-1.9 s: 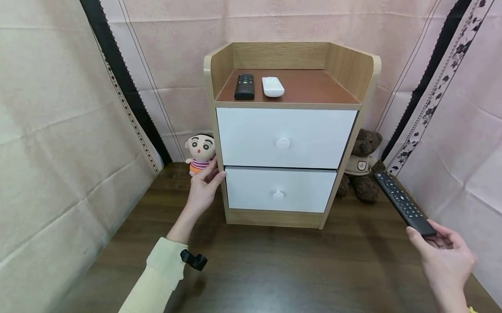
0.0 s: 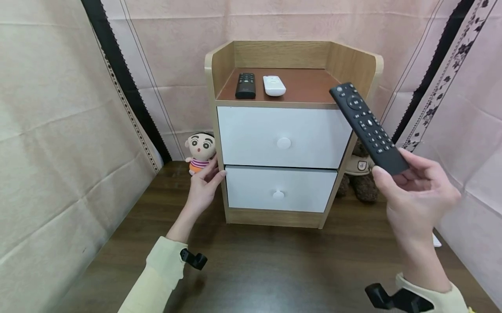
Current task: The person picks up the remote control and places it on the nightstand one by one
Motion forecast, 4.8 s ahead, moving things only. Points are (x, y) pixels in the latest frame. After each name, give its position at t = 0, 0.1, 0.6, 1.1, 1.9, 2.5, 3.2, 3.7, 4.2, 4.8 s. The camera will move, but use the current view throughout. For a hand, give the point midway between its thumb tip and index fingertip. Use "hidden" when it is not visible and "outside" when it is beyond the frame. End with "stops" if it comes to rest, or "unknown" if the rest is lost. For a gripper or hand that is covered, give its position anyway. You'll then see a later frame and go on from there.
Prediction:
long black remote control: (369, 128) (363, 118) (339, 80) (320, 68) (309, 77) (304, 83) stops
right hand: (387, 159) (381, 148) (353, 103) (330, 86) (314, 83) (304, 89) (304, 91) (310, 90) (314, 88) (340, 92)

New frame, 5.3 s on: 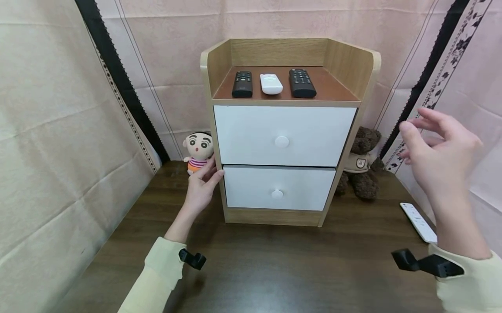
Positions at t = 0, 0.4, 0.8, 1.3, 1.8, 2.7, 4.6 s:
right hand: (408, 117) (431, 168) (439, 200) (431, 220) (433, 228) (430, 233) (426, 231)

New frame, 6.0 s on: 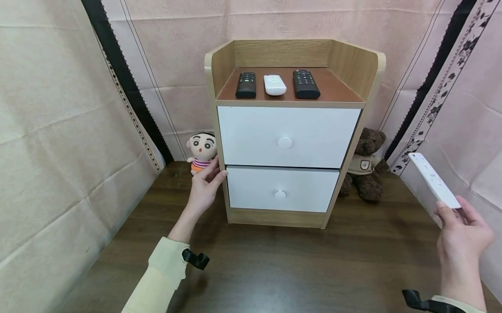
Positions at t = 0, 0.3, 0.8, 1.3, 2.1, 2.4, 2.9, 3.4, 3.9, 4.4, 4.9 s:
slim white remote control: (434, 180) (433, 170) (429, 159) (420, 146) (400, 125) (384, 106) (363, 83) (343, 72) (338, 72) (337, 77) (335, 83)
right hand: (442, 199) (443, 191) (443, 182) (439, 171) (419, 151) (403, 133) (376, 107) (351, 89) (343, 83) (341, 85) (337, 85)

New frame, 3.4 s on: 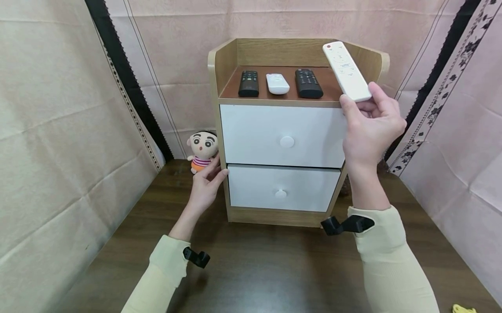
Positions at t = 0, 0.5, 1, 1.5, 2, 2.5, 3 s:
slim white remote control: (347, 71) (341, 71) (341, 77) (338, 83) (337, 85) (336, 85) hidden
right hand: (355, 89) (346, 83) (344, 84) (340, 85) (338, 86) (341, 83) unknown

